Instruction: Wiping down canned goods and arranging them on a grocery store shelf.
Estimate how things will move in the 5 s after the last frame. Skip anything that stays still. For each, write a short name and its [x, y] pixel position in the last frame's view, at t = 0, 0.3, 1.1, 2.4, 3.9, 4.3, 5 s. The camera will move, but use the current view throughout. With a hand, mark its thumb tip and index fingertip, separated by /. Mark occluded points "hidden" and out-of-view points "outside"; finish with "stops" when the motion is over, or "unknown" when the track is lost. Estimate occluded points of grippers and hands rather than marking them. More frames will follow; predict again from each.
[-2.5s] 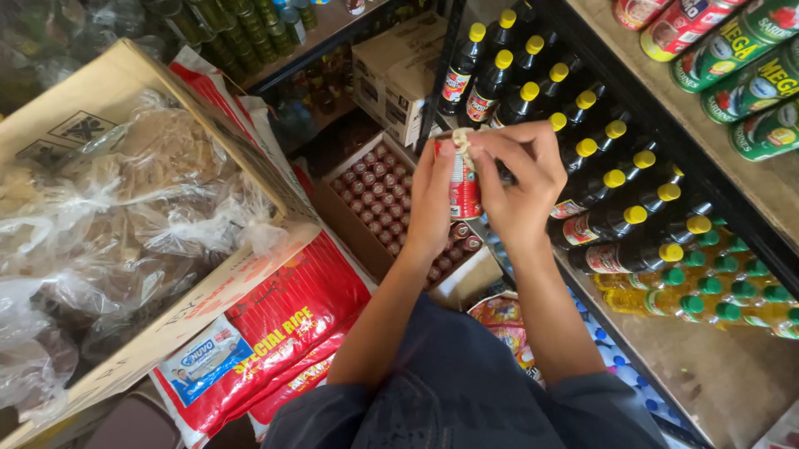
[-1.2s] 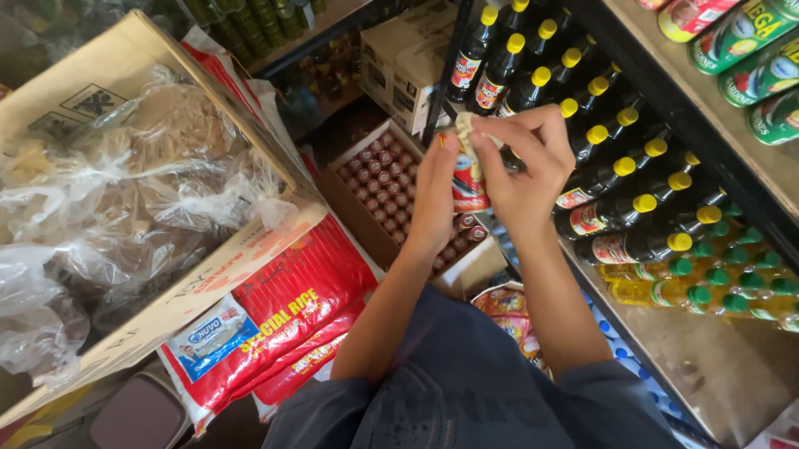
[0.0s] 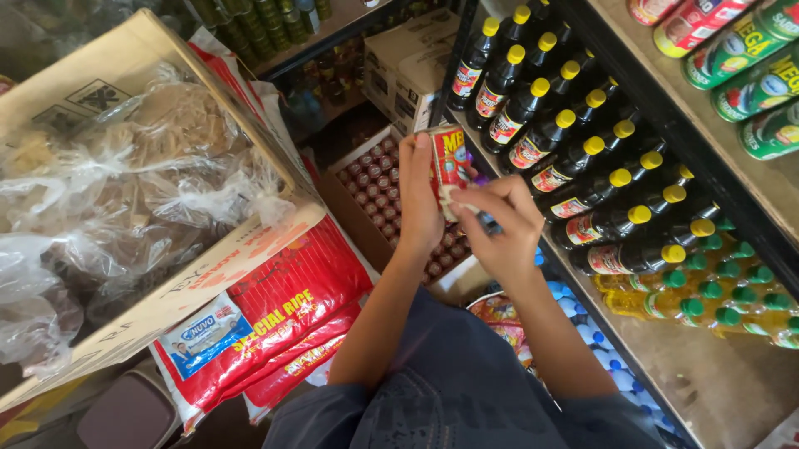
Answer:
red Mega sardine can: [451, 170] [468, 185] [456, 174] [442, 164] [442, 155] [446, 167] [459, 171]
small cream wiping rag: [451, 202] [471, 154] [455, 187] [449, 190] [452, 180] [451, 176] [461, 169]
left hand: [429, 141]/[447, 137] [461, 152]/[468, 142] [437, 145]/[451, 137] [417, 134]/[439, 124] [437, 127]/[443, 124] [429, 135]/[452, 130] [445, 139]/[451, 135]
right hand: [457, 198]/[457, 190] [473, 151]/[479, 139] [460, 186]/[467, 179] [455, 188]/[459, 181] [454, 180]/[462, 170] [453, 178]/[458, 169] [465, 170]/[470, 162]

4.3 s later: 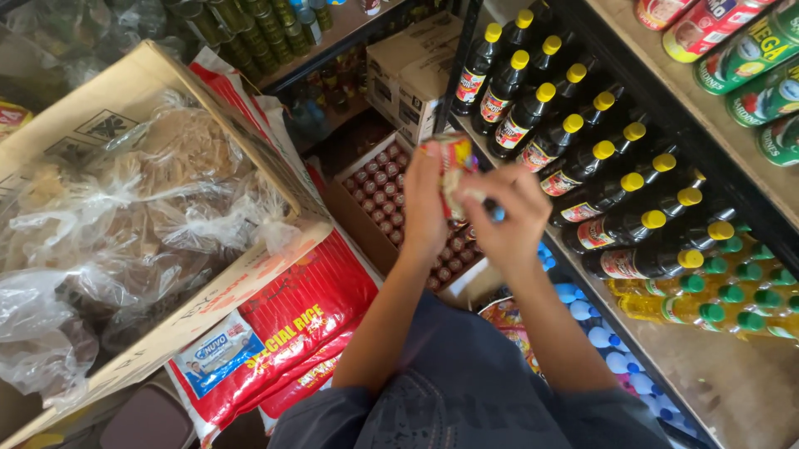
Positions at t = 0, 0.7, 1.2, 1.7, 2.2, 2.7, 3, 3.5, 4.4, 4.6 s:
red Mega sardine can: [451, 177] [464, 180] [468, 189] [472, 193] [482, 198] [480, 195] [449, 172] [450, 175] [450, 173] [469, 190]
small cream wiping rag: [456, 188] [466, 180] [474, 171] [481, 168] [489, 159] [486, 159] [456, 202] [456, 202] [456, 202] [475, 170]
left hand: [432, 146]/[456, 139] [449, 149]/[455, 142] [457, 152]/[471, 144] [466, 158]/[482, 149] [474, 163]/[484, 153] [474, 165]/[485, 154] [432, 137]/[438, 128] [437, 142]/[447, 139] [432, 139]/[444, 139] [452, 155]/[464, 149]
right hand: [457, 191]/[463, 180] [470, 181]/[476, 173] [472, 168]/[479, 158] [478, 164]/[487, 154] [488, 158]/[498, 146] [486, 157]/[497, 146] [457, 199]/[462, 191] [457, 206]/[466, 193] [457, 203]/[463, 192] [471, 173]/[482, 163]

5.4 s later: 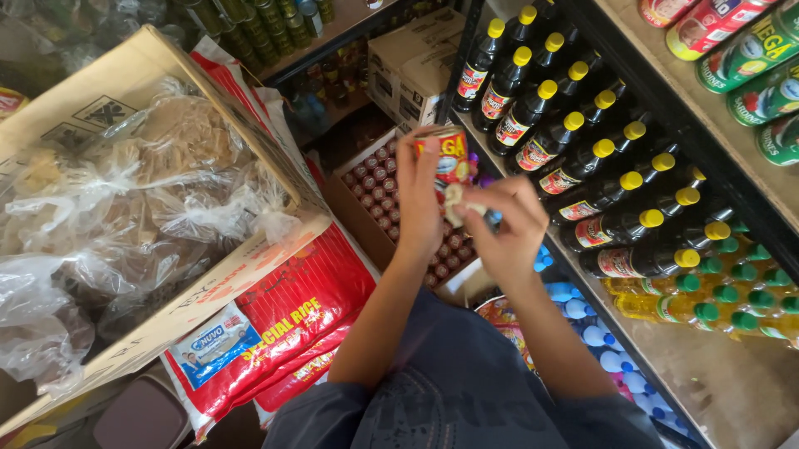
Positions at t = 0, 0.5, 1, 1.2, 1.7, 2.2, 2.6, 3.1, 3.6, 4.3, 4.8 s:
red Mega sardine can: [448, 168] [452, 171] [452, 168] [481, 195] [485, 200] [477, 192] [473, 179] [468, 163] [472, 168] [458, 145] [475, 152]
small cream wiping rag: [456, 202] [460, 202] [460, 203] [491, 161] [491, 155] [487, 157] [486, 156] [483, 143] [484, 139] [464, 178] [480, 162]
left hand: [433, 140]/[444, 130] [435, 138]/[445, 132] [437, 136]/[439, 130] [474, 157]/[488, 153] [477, 164]/[492, 154] [467, 156]/[478, 147] [466, 148]/[473, 142] [459, 134]/[468, 125] [469, 135]/[478, 133] [447, 116]/[454, 113] [464, 122]/[473, 122]
right hand: [456, 205]/[466, 194] [460, 206]/[470, 193] [456, 206]/[467, 194] [490, 161]/[501, 150] [488, 154]/[502, 146] [485, 159]/[497, 149] [485, 154]/[496, 143] [483, 142]/[492, 131] [483, 140]/[494, 132] [466, 177]/[473, 171] [485, 158]/[492, 155]

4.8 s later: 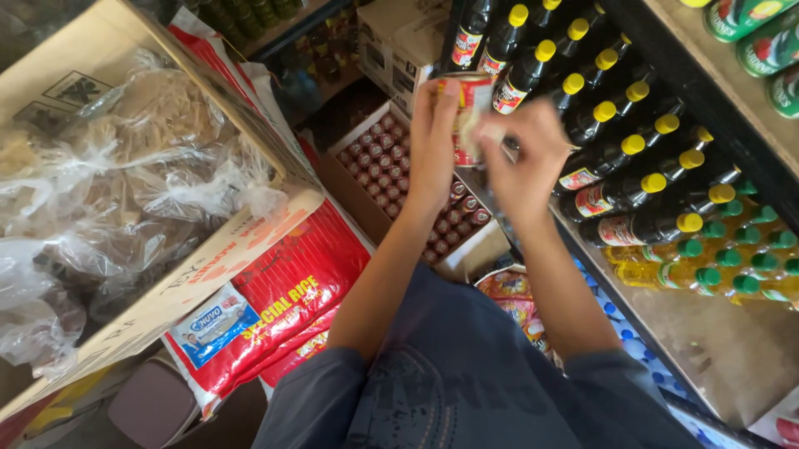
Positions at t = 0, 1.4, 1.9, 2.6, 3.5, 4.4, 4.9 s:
red Mega sardine can: [467, 121] [462, 131] [463, 143] [458, 132] [457, 141] [463, 131] [461, 135]
small cream wiping rag: [472, 131] [465, 134] [470, 114] [463, 142] [466, 126] [489, 109] [488, 126]
left hand: [453, 89]/[464, 88] [449, 94]/[448, 88] [451, 105]/[467, 101] [444, 98]/[455, 92] [443, 102]/[462, 102] [514, 159]/[471, 96] [483, 153]/[462, 102]
right hand: [477, 126]/[484, 123] [468, 131]/[476, 128] [468, 107]/[480, 103] [463, 143]/[472, 139] [462, 131]/[475, 122] [491, 98]/[501, 89] [488, 119]/[488, 115]

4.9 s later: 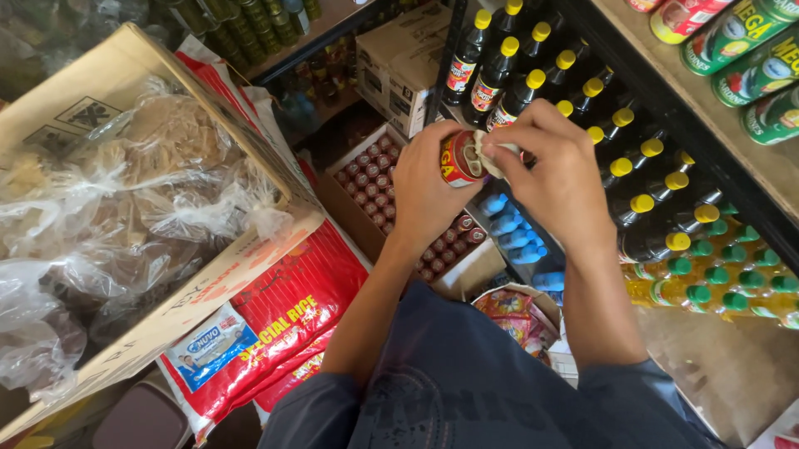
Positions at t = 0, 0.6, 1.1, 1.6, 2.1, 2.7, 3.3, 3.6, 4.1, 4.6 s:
red Mega sardine can: [461, 158] [462, 164] [461, 165] [455, 159] [466, 171] [454, 171] [453, 167] [450, 165] [453, 162] [433, 149]
small cream wiping rag: [487, 151] [466, 168] [474, 190] [476, 168] [472, 165] [459, 169] [468, 169] [463, 172] [465, 168] [498, 155]
left hand: [481, 176]/[462, 128] [503, 180]/[481, 133] [497, 183]/[477, 136] [488, 173]/[464, 132] [492, 183]/[475, 142] [490, 179]/[465, 138] [492, 178]/[465, 138] [487, 175]/[463, 139] [493, 176]/[468, 131] [440, 135]/[425, 118]
right hand: [487, 144]/[487, 141] [467, 166]/[458, 162] [468, 184]/[462, 180] [487, 159]/[483, 162] [473, 158]/[473, 155] [454, 164]/[452, 160] [463, 160]/[466, 158] [459, 164]/[458, 159] [468, 159]/[466, 159] [506, 144]/[504, 140]

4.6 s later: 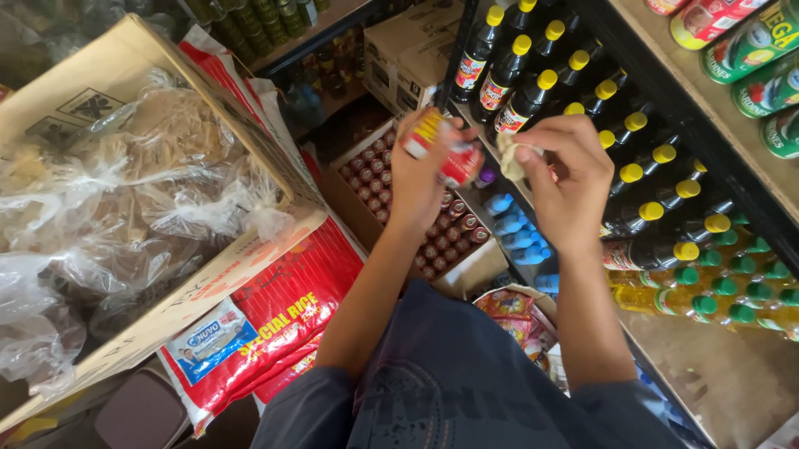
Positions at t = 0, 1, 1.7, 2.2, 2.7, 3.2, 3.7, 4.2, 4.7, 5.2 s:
red Mega sardine can: [442, 147] [450, 143] [453, 155] [455, 145] [460, 158] [452, 147] [455, 147] [456, 156] stops
small cream wiping rag: [509, 156] [449, 172] [462, 163] [450, 177] [464, 148] [447, 180] [447, 175] [462, 156] [461, 173] [456, 159]
left hand: [451, 133]/[435, 115] [421, 121]/[459, 129] [431, 126]/[465, 139] [433, 120]/[470, 131] [441, 127]/[476, 137] [425, 118]/[465, 129] [432, 123]/[474, 134] [436, 125]/[467, 138] [429, 118]/[461, 132] [441, 126]/[471, 141]
right hand: [519, 145]/[517, 141] [455, 176]/[450, 180] [481, 160]/[465, 173] [466, 169]/[456, 184] [480, 150]/[471, 164] [461, 179]/[453, 190] [459, 171]/[455, 183] [472, 153]/[470, 165] [479, 172]/[469, 186] [470, 164]/[463, 175]

